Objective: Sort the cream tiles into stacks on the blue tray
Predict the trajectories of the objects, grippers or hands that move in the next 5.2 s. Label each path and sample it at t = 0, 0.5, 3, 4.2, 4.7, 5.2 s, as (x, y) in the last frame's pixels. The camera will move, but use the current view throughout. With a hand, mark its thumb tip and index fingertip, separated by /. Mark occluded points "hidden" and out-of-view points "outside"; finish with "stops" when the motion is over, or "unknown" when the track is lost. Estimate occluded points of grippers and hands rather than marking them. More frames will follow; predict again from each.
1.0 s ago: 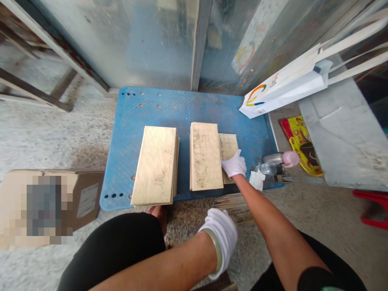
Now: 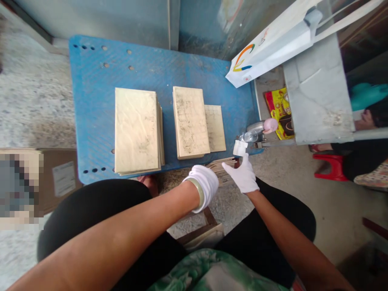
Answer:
cream rectangular tile: hidden (227, 184) (230, 143) (214, 124) (214, 124) (216, 127)
left hand: (206, 195)/(208, 188) (206, 191)/(207, 185) (231, 135)/(223, 138) unknown

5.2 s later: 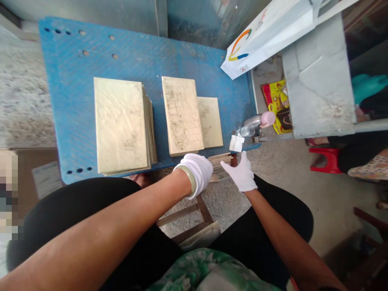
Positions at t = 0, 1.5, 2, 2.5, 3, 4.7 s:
cream rectangular tile: hidden (240, 184) (251, 183) (234, 159) (229, 148) (209, 119)
left hand: (204, 177)/(204, 172) (216, 192)/(215, 182) (226, 193)/(225, 191) (230, 165)/(224, 166) (230, 140)/(224, 148) (215, 165)/(204, 160)
right hand: (222, 162)/(244, 151) (232, 184)/(261, 168) (241, 183)/(275, 161) (221, 180)/(252, 163) (217, 158)/(232, 139) (228, 151)/(249, 146)

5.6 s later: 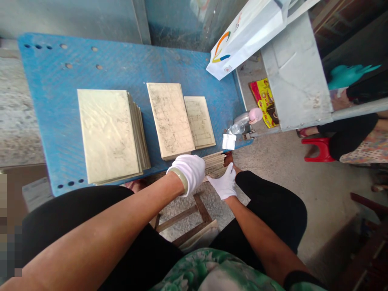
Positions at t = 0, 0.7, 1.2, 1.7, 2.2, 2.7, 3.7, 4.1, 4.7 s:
cream rectangular tile: (216, 173) (243, 177) (229, 156) (220, 142) (204, 120) (198, 118) (198, 118) (198, 118) (199, 113)
left hand: (205, 173)/(197, 168) (223, 192)/(220, 178) (221, 170)/(214, 173) unknown
right hand: (209, 176)/(233, 163) (231, 177)/(264, 157) (217, 176)/(245, 157) (206, 159)/(229, 136) (194, 128)/(218, 114) (190, 125)/(210, 114) (191, 132)/(208, 115) (192, 131)/(209, 115) (217, 146)/(235, 136)

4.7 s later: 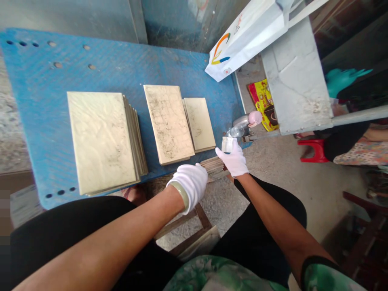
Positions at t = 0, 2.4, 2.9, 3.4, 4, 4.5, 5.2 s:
cream rectangular tile: hidden (228, 150) (218, 154) (217, 132) (200, 123) (197, 121) (200, 125)
right hand: (217, 149)/(235, 140) (212, 182)/(241, 150) (206, 175)/(229, 145) (205, 143)/(227, 123) (190, 130)/(212, 113) (187, 128)/(209, 113) (183, 112)/(208, 95)

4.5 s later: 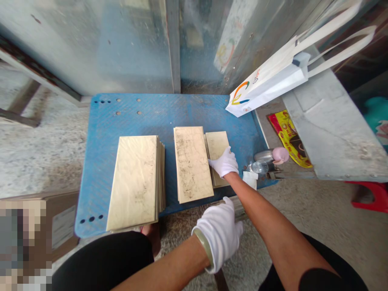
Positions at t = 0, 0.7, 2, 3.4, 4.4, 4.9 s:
cream rectangular tile: hidden hidden hidden (237, 220) (260, 211) (244, 202)
left hand: (240, 224)/(227, 199) (234, 230)/(227, 206) (227, 216)/(220, 201) (227, 227)/(221, 213) (253, 230)/(241, 229) (240, 206)/(240, 200)
right hand: (209, 161)/(230, 147) (206, 146)/(230, 131) (242, 190)/(257, 181) (227, 221)/(252, 206) (257, 232)/(292, 211) (226, 217)/(255, 188)

